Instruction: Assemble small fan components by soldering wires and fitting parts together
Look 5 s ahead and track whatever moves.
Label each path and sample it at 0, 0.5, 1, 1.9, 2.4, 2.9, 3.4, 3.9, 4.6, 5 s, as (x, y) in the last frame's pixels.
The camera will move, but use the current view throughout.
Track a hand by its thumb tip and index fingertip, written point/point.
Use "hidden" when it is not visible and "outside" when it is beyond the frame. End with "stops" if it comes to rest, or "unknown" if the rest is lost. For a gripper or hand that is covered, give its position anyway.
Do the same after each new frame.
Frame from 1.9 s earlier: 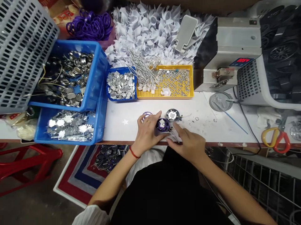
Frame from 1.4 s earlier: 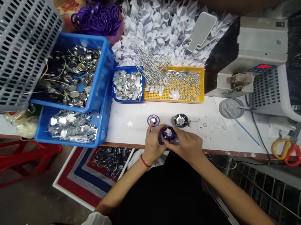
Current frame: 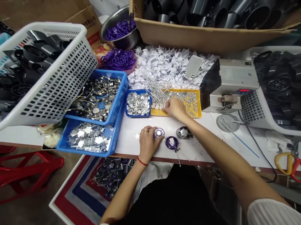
purple spoked ring cap: (159, 133) (164, 119) (160, 106) (162, 117) (163, 119) (170, 123) (190, 148) (192, 162) (180, 124) (180, 127)
thin wire lead with square tab: hidden (169, 103) (180, 108) (173, 126) (169, 128) (175, 127) (206, 148) (208, 165) (191, 128) (189, 128)
left hand: (161, 135)/(156, 128) (164, 120)/(166, 109) (161, 105)/(158, 98) (166, 118)/(159, 109) (166, 121)/(161, 111) (170, 127)/(169, 114) (203, 153)/(201, 140) (208, 169)/(204, 157) (186, 125)/(184, 116) (186, 128)/(183, 118)
right hand: (163, 109)/(166, 108) (172, 98)/(172, 102) (185, 105)/(184, 111) (178, 131)/(180, 135) (175, 130)/(174, 132) (175, 128)/(175, 120) (207, 148)/(203, 144) (213, 165)/(209, 170) (187, 130)/(186, 130) (187, 132)/(189, 131)

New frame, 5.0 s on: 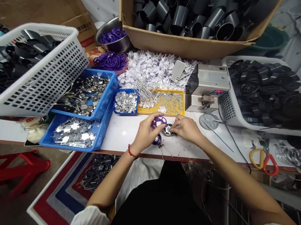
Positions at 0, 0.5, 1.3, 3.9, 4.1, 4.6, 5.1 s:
purple spoked ring cap: (159, 123) (166, 127) (169, 131) (175, 124) stops
dark cylindrical housing with metal star plate: (169, 129) (169, 129) (169, 129) (174, 126) stops
thin wire lead with square tab: (169, 126) (177, 131) (181, 133) hidden hidden hidden hidden
orange electric screwdriver: hidden hidden hidden (237, 87) (228, 86) (225, 99) (265, 67)
left hand: (164, 124)/(163, 115) (170, 128)/(171, 120) (171, 143)/(169, 121) (177, 129)/(175, 122) (177, 130)/(175, 123) (176, 127)/(173, 120) (179, 129)/(175, 121)
right hand: (170, 130)/(172, 130) (175, 132)/(177, 130) (180, 140)/(185, 130) (191, 97)/(198, 101) (185, 99)/(194, 103) (178, 110)/(185, 110) (218, 78)/(229, 83)

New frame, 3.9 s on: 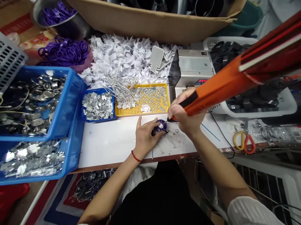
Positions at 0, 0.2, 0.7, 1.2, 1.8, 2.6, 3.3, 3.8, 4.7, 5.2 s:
orange electric screwdriver: (226, 84) (216, 84) (212, 101) (253, 55) (207, 110) (257, 68) (189, 114) (185, 117) (178, 122) (180, 135)
left hand: (164, 131)/(161, 124) (164, 132)/(161, 125) (162, 129)/(158, 122) (166, 130)/(161, 123) (163, 127)/(160, 122) (153, 138)/(147, 129) (154, 137)/(150, 132) (153, 138)/(150, 131) stops
right hand: (173, 100)/(181, 103) (166, 103)/(178, 106) (159, 117)/(169, 115) (202, 72)/(214, 76) (157, 123)/(165, 121) (200, 81)/(209, 85) (142, 130)/(153, 126) unknown

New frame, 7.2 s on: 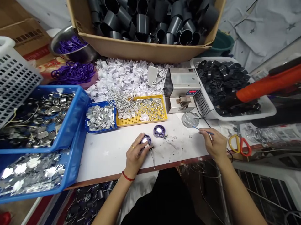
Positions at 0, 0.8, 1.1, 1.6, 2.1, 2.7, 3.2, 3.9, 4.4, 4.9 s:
dark cylindrical fan unit with purple cap: (145, 141) (145, 146) (144, 148) (142, 149) (142, 149) (142, 149) (142, 148) (146, 147) stops
thin blue brush: (202, 131) (195, 145) (169, 157) (163, 157) (149, 144) (138, 139) (174, 145) (149, 134) stops
left hand: (149, 147)/(148, 143) (148, 150)/(147, 147) (151, 153)/(141, 142) (152, 154)/(141, 142) (152, 154)/(142, 142) (151, 153)/(140, 142) (151, 152)/(139, 141) (145, 143)/(139, 136) (146, 143)/(140, 135) (144, 142)/(142, 135)
right hand: (203, 131)/(199, 132) (206, 144)/(200, 144) (172, 160)/(165, 159) (165, 157)/(159, 159) (146, 143)/(150, 146) (133, 137)/(137, 141) (175, 142)/(170, 144) (159, 137)/(154, 137) stops

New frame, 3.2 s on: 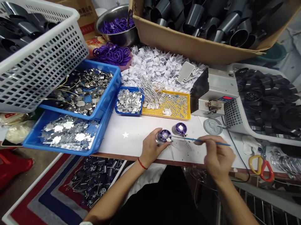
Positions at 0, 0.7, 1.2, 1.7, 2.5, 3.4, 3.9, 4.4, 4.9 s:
dark cylindrical fan unit with purple cap: (164, 136) (167, 136) (168, 136) (167, 136) (168, 135) (141, 130) stops
purple spoked ring cap: (181, 129) (181, 129) (181, 129) (181, 129) (181, 129) (181, 129) (173, 132) stops
dark cylindrical housing with metal star plate: (178, 129) (178, 129) (178, 129) (178, 129) (178, 129) (178, 129) (170, 134) stops
thin blue brush: (202, 141) (172, 125) (173, 126) (172, 125) (172, 126) (234, 137) (232, 132) (228, 132) (237, 140)
left hand: (170, 142)/(162, 129) (166, 133)/(161, 125) (167, 132)/(162, 124) (165, 132)/(164, 124) (164, 133)/(164, 125) (172, 127)/(170, 117) (177, 136)/(178, 123) (176, 137)/(173, 122) (177, 139)/(174, 130)
right hand: (206, 139)/(199, 139) (183, 131)/(176, 129) (182, 131)/(175, 129) (182, 131)/(174, 129) (181, 131)/(174, 128) (241, 141)/(231, 138) (238, 130)/(229, 131) (232, 131)/(223, 132) (249, 141)/(235, 139)

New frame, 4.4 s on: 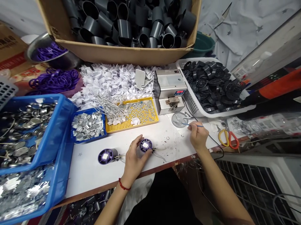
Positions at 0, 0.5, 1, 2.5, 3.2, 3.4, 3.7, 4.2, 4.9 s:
thin blue brush: (192, 126) (201, 130) (207, 131) (171, 158) (148, 144) (144, 137) (138, 138) (184, 140) (154, 133)
left hand: (150, 149)/(142, 135) (150, 150)/(145, 142) (149, 151)/(151, 149) (153, 153)/(144, 142) (154, 153)/(145, 142) (154, 154)/(145, 142) (154, 154)/(144, 141) (155, 155)/(145, 141) (148, 143)/(144, 136)
right hand: (194, 123)/(189, 126) (207, 128)/(200, 130) (214, 130)/(205, 130) (173, 159)/(167, 158) (142, 144)/(149, 148) (138, 140)/(147, 144) (129, 137)/(139, 138) (196, 137)/(187, 142) (165, 133)/(159, 134)

